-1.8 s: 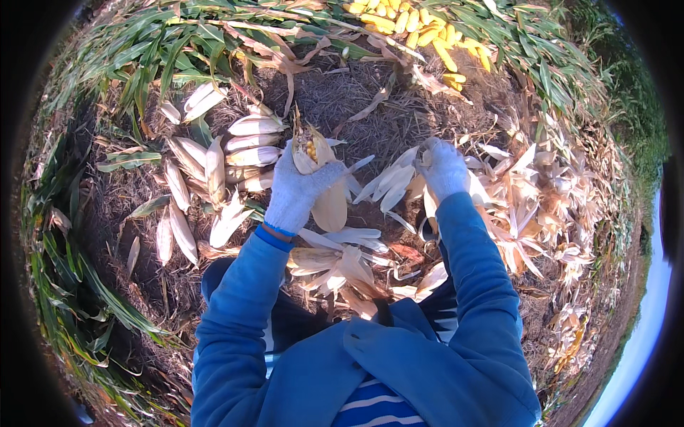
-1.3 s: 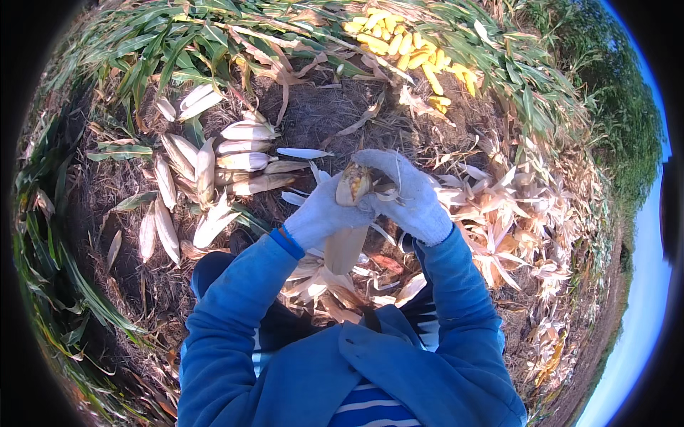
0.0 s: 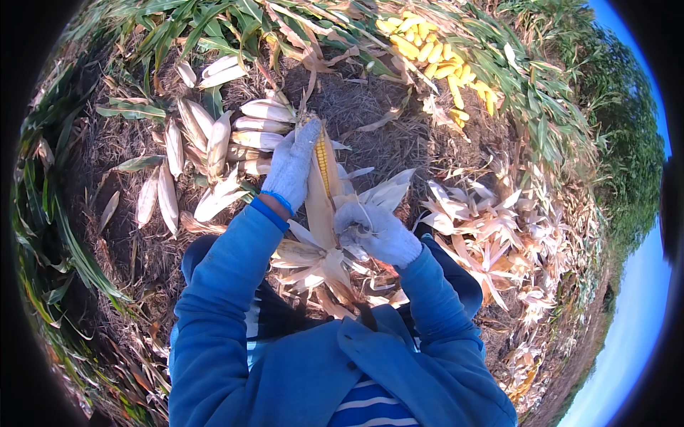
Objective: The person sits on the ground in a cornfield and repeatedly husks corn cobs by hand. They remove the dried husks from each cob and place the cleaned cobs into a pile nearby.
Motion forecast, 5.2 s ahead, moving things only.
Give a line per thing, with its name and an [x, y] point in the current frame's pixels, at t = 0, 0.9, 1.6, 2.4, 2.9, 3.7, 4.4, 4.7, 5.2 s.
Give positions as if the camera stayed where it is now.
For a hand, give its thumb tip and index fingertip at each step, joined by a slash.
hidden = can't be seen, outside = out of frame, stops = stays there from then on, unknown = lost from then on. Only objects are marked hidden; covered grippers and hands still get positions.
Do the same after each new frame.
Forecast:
corn cob with yellow kernels: [322, 181] [335, 183] [338, 184] [337, 187] [329, 183] [335, 186] [343, 181] [343, 190] [340, 196]
left hand: [310, 124]/[321, 132] [330, 143]/[342, 135] [339, 151]/[344, 142] [332, 138]/[349, 148] [319, 129]/[336, 145] [302, 127]/[323, 138] [310, 137]/[321, 145] [331, 147]/[332, 150] [311, 159]/[318, 164]
right hand: [345, 231]/[341, 230] [346, 147]/[348, 128] [367, 146]/[360, 139] [372, 151]/[365, 151] [355, 158]/[347, 157] [339, 206]/[343, 178] [330, 203]/[336, 183] [327, 207]/[333, 187] [330, 202]/[331, 191]

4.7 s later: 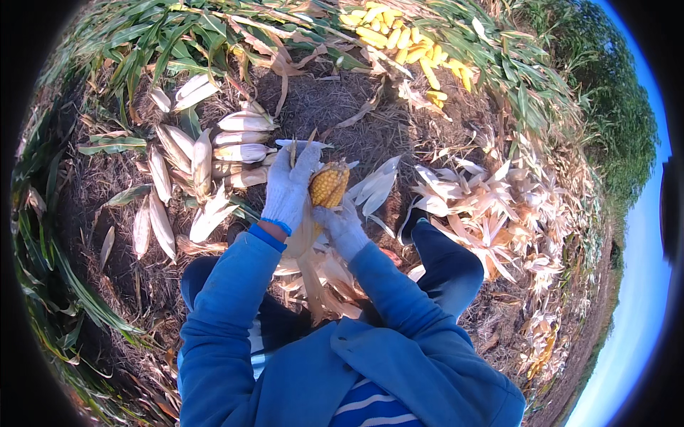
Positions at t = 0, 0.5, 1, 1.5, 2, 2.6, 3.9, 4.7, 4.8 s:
corn cob with yellow kernels: [328, 189] [326, 195] [387, 184] [378, 166] [363, 148] [374, 157] [301, 215] [355, 217] [341, 242]
dried corn husk bunch with stem: hidden hidden [329, 239] [319, 270] [332, 265] [353, 269] [351, 223] [324, 201] [315, 197]
left hand: [308, 148]/[310, 151] [291, 164]/[299, 167] [322, 193]/[313, 178] [357, 231]/[356, 195] [360, 217]/[356, 195] [371, 230]/[374, 211] [359, 220]/[356, 205] [349, 198]/[353, 187] [337, 190]/[339, 179]
right hand: [315, 208]/[318, 188] [317, 203]/[317, 192] [409, 166]/[399, 164] [416, 137]/[381, 134] [394, 112]/[368, 112] [416, 99]/[385, 99] [219, 252]/[212, 228] [386, 193]/[374, 196] [364, 203]/[365, 208]

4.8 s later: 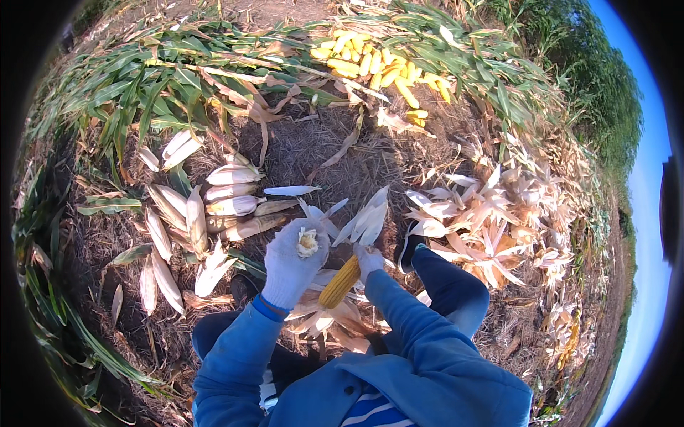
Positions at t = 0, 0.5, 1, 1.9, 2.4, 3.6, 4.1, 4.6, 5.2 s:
corn cob with yellow kernels: [341, 282] [356, 32] hidden hidden hidden hidden hidden hidden hidden
large corn ear in pale husk: [196, 220] [196, 220] [196, 220] [269, 211] [369, 233] [355, 237] [357, 235] [342, 233] [326, 245]
dried corn husk bunch with stem: [308, 243] [322, 278] [328, 292] stops
left hand: [321, 243]/[321, 232] [359, 277]/[347, 250] [247, 221]/[233, 210] [251, 247]/[241, 229] [345, 233]/[329, 201] [356, 249]/[352, 223] [365, 257]/[347, 219] [345, 230]/[345, 205] [315, 195]/[315, 191]
right hand: [357, 242]/[360, 245] [397, 40]/[409, 42] [379, 236]/[375, 216] [365, 259]/[358, 213] [365, 253]/[371, 213] [374, 205]/[379, 189] [385, 198]/[381, 191] [370, 221]/[371, 211] [329, 205]/[330, 200]

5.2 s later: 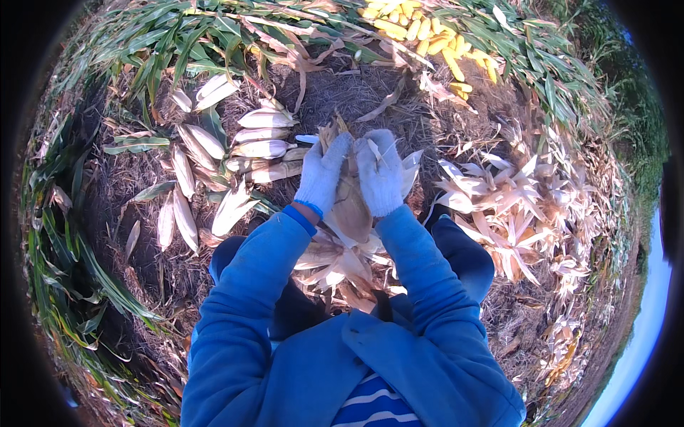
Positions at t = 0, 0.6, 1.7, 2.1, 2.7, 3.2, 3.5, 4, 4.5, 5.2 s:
large corn ear in pale husk: [348, 190] [312, 182] [356, 169] [365, 184] [373, 193] [382, 191] [391, 187] [389, 184] [384, 188] [381, 198]
left hand: [344, 137]/[346, 136] [262, 117]/[287, 119] [348, 144]/[333, 123] [347, 147]/[355, 146] [364, 144]/[372, 145] [371, 154]/[372, 152] [388, 178]/[380, 171] [371, 166]/[369, 162] [375, 171]/[374, 161] [356, 153]/[360, 156]
right hand: [357, 150]/[359, 145] [372, 299]/[375, 289] [374, 186]/[376, 175] [388, 195]/[381, 188] [389, 195]/[376, 190] [382, 191]/[394, 167] [383, 195]/[397, 169] [384, 194]/[394, 174] [376, 201]/[379, 180] [407, 172]/[400, 160]

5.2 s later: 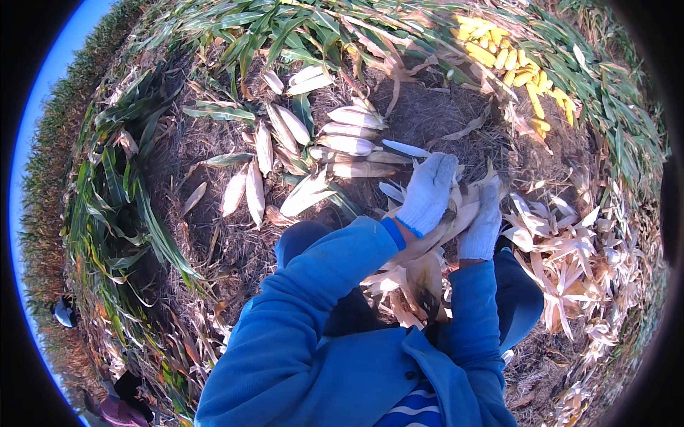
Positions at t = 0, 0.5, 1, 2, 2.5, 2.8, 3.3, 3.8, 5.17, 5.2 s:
large corn ear in pale husk: [462, 211] [492, 211] [489, 166] [423, 200] [436, 255] [379, 176] [412, 247] [414, 295] [399, 230] [400, 233]
dried outer corn husks: hidden [435, 254] [427, 232] [404, 284] [390, 299] [479, 248] hidden hidden hidden hidden
left hand: [451, 162]/[452, 167] [431, 250]/[421, 207] [427, 242]/[422, 224] [434, 168]/[433, 159] [455, 277]/[470, 253] [402, 162]/[387, 147] [415, 200]/[430, 207] [428, 248]/[434, 248] [382, 181]/[382, 183] [386, 186]/[385, 184]
right hand: [489, 192]/[483, 181] [539, 193]/[524, 181] [444, 216]/[448, 196] [406, 256]/[423, 229] [394, 246]/[407, 237] [482, 232]/[497, 233] [447, 227]/[448, 192] [440, 248]/[442, 245] [448, 286]/[447, 279] [444, 285]/[445, 272]

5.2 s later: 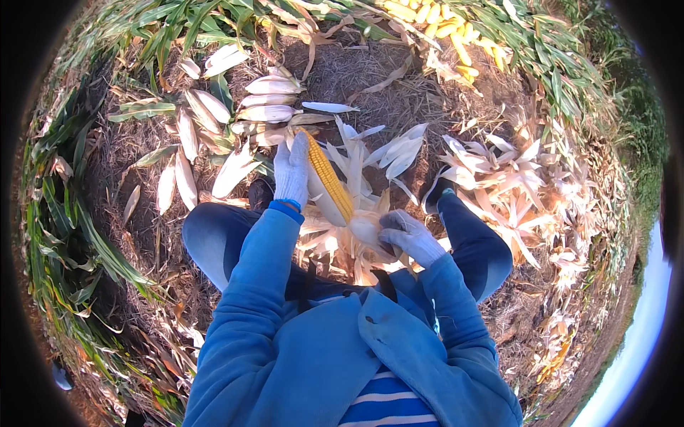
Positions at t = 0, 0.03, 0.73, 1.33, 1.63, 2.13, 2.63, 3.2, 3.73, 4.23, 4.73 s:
large corn ear in pale husk: [325, 179] [326, 182] [363, 194] [367, 210] [358, 224] [352, 206] [365, 201] [380, 197] [377, 197] [417, 160] [347, 202]
left hand: [298, 134]/[301, 137] [303, 137]/[303, 138] [371, 193]/[362, 163] [350, 185]/[362, 173] [352, 189]/[361, 192] [318, 167]/[334, 172] [364, 194]/[358, 180] [373, 209]/[368, 199] [367, 199]/[355, 202] [342, 239]/[334, 227] [344, 175]/[356, 176]
right hand: [388, 227]/[386, 221] [384, 226]/[383, 214] [336, 219]/[360, 185] [342, 241]/[349, 201] [341, 257]/[340, 213] [341, 228]/[350, 191] [372, 209]/[368, 182] [379, 201]/[377, 179] [383, 180]/[377, 175] [467, 133]/[452, 131] [367, 246]/[377, 194]

